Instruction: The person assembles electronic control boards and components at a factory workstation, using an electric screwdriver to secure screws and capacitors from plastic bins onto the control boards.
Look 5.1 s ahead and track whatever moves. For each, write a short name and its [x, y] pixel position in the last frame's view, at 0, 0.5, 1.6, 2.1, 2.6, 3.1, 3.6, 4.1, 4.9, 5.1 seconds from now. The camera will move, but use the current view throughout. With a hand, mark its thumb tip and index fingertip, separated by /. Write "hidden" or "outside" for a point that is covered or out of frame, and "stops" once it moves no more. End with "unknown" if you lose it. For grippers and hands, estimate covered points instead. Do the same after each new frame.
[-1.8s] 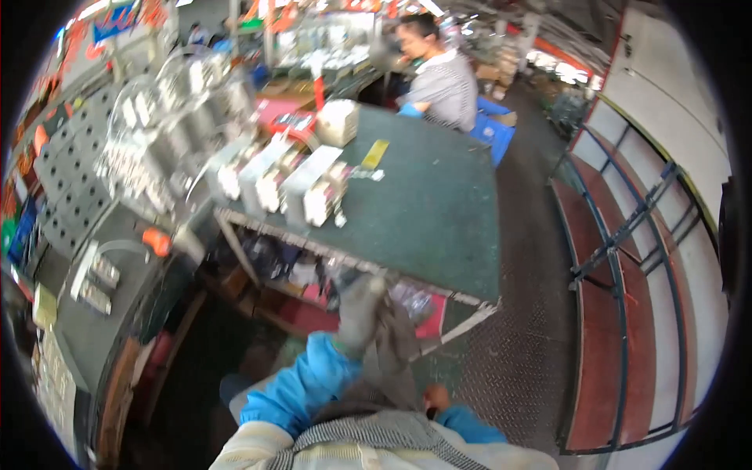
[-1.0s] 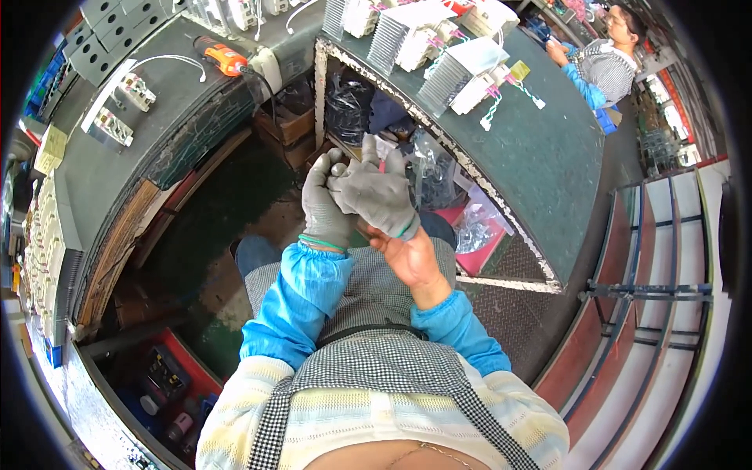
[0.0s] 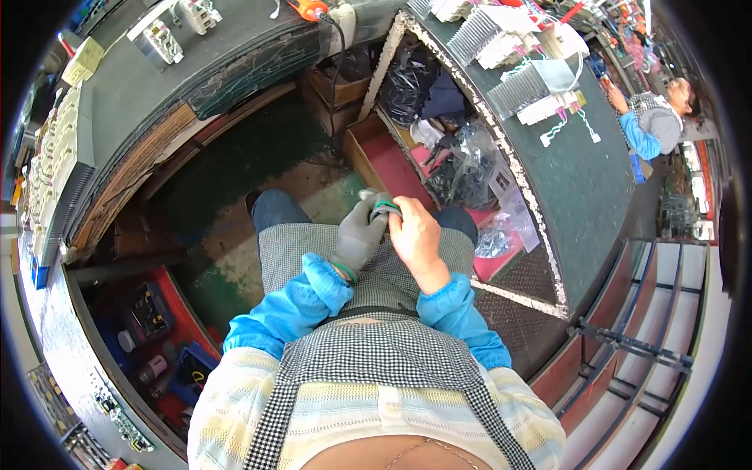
left hand: [384, 213]/[382, 202] [344, 219]/[356, 209] [366, 218]/[358, 217] [378, 222]/[370, 219] [384, 220]/[380, 197] [394, 216]/[389, 204] [403, 214]/[400, 194] [412, 223]/[419, 207] [413, 230]/[427, 205] [416, 239]/[428, 208]
right hand: [394, 216]/[398, 202] [368, 233]/[365, 220] [374, 240]/[377, 244] [381, 237]/[386, 235] [386, 228]/[380, 228] [408, 196]/[398, 189] [406, 179]/[401, 175] [399, 161]/[370, 194] [401, 159]/[394, 137] [411, 154]/[411, 151]

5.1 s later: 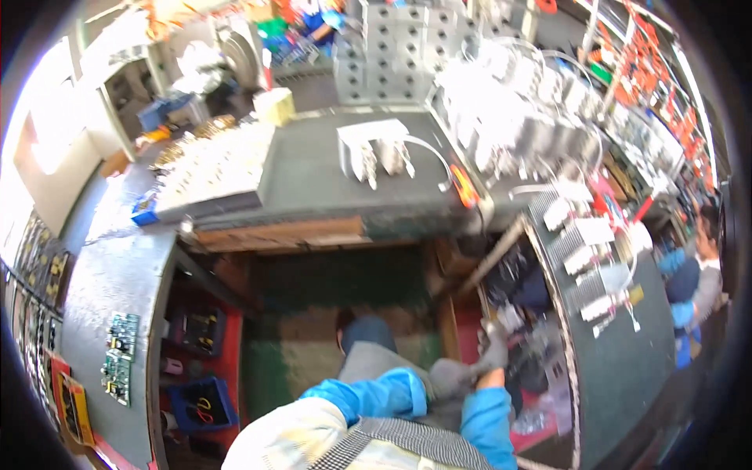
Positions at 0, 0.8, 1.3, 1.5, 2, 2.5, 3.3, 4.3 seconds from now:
left hand: [472, 389]/[490, 366] [426, 340]/[427, 323] [413, 350]/[411, 335] [424, 356]/[424, 342] [459, 328]/[457, 324] [471, 321]/[470, 318] [471, 338]/[473, 334] [464, 347]/[468, 337]
right hand: [490, 323]/[490, 320] [408, 283]/[420, 274] [407, 327]/[410, 333] [418, 336]/[420, 340] [467, 319]/[465, 322] [462, 301]/[464, 301] [456, 311]/[461, 302] [431, 312]/[439, 297]

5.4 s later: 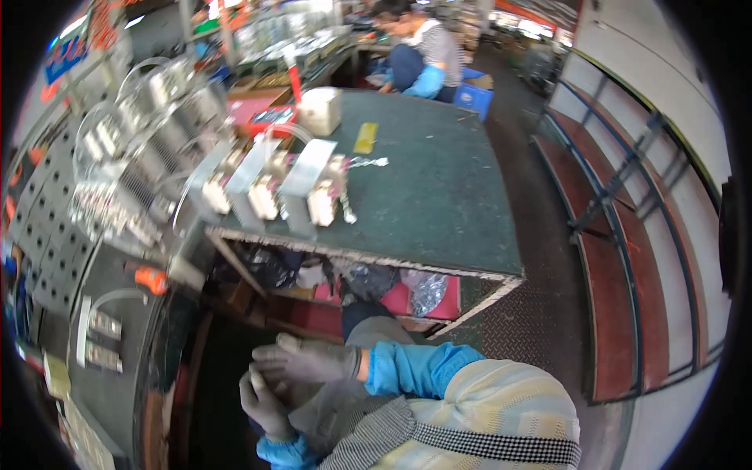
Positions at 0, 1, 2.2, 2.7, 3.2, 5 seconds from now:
left hand: [252, 372]/[258, 366] [246, 392]/[254, 377] [249, 422]/[261, 413] [263, 427]/[274, 415] [274, 417]/[283, 404] [255, 456]/[250, 443]
right hand: [282, 335]/[252, 357] [274, 354]/[221, 338] [280, 453]/[258, 436] [294, 451]/[284, 440] [302, 439]/[293, 427] [187, 394]/[174, 432]

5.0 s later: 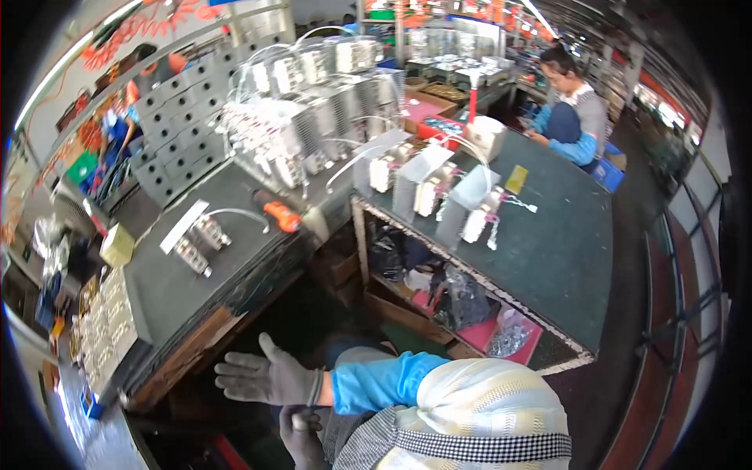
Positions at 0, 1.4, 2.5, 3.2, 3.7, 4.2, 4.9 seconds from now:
aluminum heat sink with two white modules and wires: [195, 236] [195, 236] [195, 236] [192, 230] [189, 228] [192, 228] [186, 220]
left hand: [292, 414]/[292, 401] [257, 358]/[262, 349] [180, 275]/[162, 262] [174, 240]/[186, 254] [166, 234]/[177, 241] [171, 230]/[187, 245] [166, 226]/[182, 234]
right hand: [265, 333]/[227, 358] [199, 298]/[178, 281] [229, 258]/[233, 246] [206, 202]/[213, 204] [211, 203]/[216, 205] [215, 198]/[219, 205] [200, 179]/[202, 185]

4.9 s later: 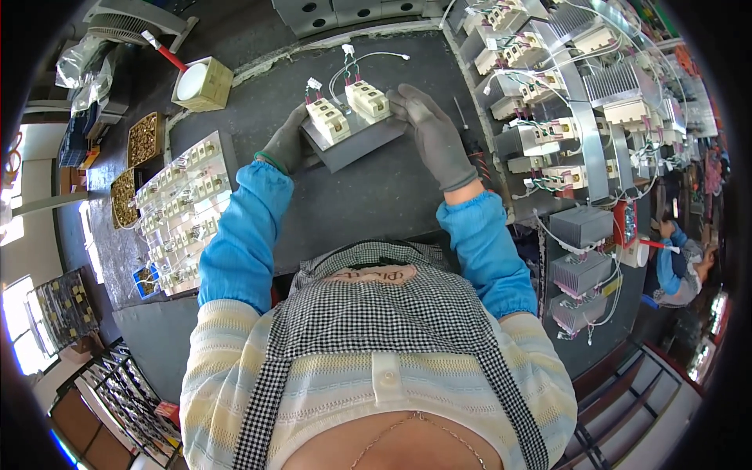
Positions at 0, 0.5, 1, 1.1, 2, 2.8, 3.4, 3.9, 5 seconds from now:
aluminum heat sink with two white modules and wires: [351, 123] [343, 116] [359, 139] [362, 144] [341, 167] [616, 260] [614, 247] stops
aluminum heat sink with two white modules and wires: [208, 160] [208, 160] [208, 160] [208, 160] [208, 160] [208, 160] [208, 160] [208, 160] [268, 135]
left hand: [307, 104]/[327, 116] [301, 107]/[325, 114] [316, 117]/[325, 127] [322, 128]/[322, 125] [327, 193]/[313, 133] [424, 202]/[426, 173] [425, 218]/[421, 191] [277, 214]/[272, 191] [205, 199]/[233, 172]
right hand: [414, 101]/[400, 89] [378, 77]/[371, 69] [431, 140]/[415, 131] [442, 144]/[427, 135] [355, 181]/[329, 144] [621, 261]/[654, 236] [618, 252]/[639, 223] [577, 164]/[593, 119] [260, 131]/[271, 83]

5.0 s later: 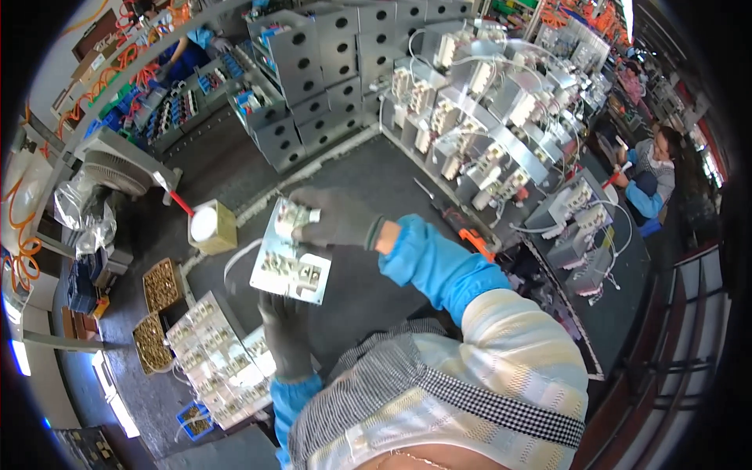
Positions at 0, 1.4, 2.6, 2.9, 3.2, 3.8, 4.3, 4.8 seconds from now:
aluminum heat sink with two white modules and wires: [294, 250] [383, 251] [462, 268] [597, 265] [617, 258] [610, 242] [596, 271] hidden
left hand: [261, 307]/[275, 284] [364, 270]/[341, 235] [330, 290]/[320, 266] [381, 273]/[378, 260] [415, 266]/[411, 254] [410, 275]/[404, 266] [386, 310]/[371, 294] [287, 417]/[289, 404]
right hand: [300, 237]/[294, 201] [441, 219]/[419, 213] [455, 275]/[453, 243] [590, 286]/[603, 252] [618, 273]/[627, 246] [612, 255]/[623, 227] [476, 228]/[467, 204] [278, 347]/[249, 328]

